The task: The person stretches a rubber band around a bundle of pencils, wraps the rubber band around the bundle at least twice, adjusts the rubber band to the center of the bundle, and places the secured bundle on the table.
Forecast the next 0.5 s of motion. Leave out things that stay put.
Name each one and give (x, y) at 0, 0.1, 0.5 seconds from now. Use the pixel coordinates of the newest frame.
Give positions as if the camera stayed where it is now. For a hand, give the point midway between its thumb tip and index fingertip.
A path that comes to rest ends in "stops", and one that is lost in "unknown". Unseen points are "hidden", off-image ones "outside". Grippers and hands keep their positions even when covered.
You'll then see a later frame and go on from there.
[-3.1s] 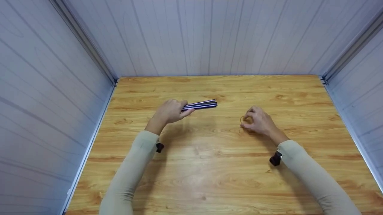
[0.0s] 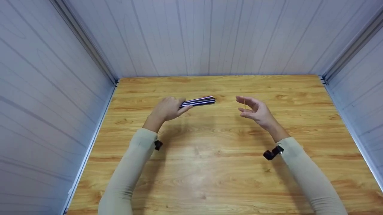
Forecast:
yellow rubber band: (245, 106) (244, 106) (236, 104)
right hand: (237, 104) (236, 105) (229, 103)

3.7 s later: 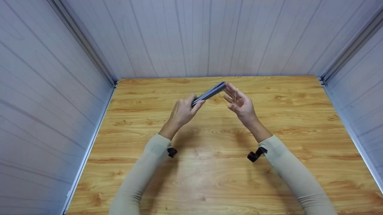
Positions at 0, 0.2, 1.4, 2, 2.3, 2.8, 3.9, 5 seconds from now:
bundle of dark striped pencils: (205, 96) (209, 102) (210, 109) (203, 102) (204, 94) (201, 88) (208, 105) (207, 107)
yellow rubber band: (233, 97) (229, 99) (224, 105) (219, 108) (217, 106) (229, 102) (230, 103) (222, 106)
left hand: (198, 102) (200, 106) (202, 111) (196, 107) (198, 101) (196, 96) (198, 105) (198, 108)
right hand: (227, 92) (222, 92) (216, 105) (212, 110) (211, 105) (227, 96) (222, 102) (226, 105)

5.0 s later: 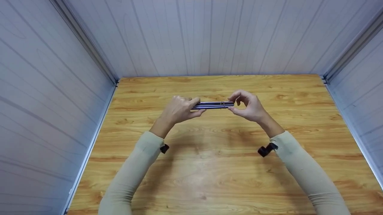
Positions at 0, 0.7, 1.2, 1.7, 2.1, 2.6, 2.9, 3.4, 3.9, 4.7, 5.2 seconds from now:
bundle of dark striped pencils: (208, 106) (211, 106) (219, 103) (217, 105) (217, 106) (213, 104) (215, 105) (216, 105) (219, 110) stops
yellow rubber band: (223, 105) (226, 105) (230, 102) (228, 104) (227, 105) (225, 104) (226, 104) (226, 104) (224, 109) (222, 108) (220, 108)
right hand: (227, 103) (224, 105) (229, 101) (227, 101) (225, 102) (227, 103) (223, 104) (225, 104) (221, 107) stops

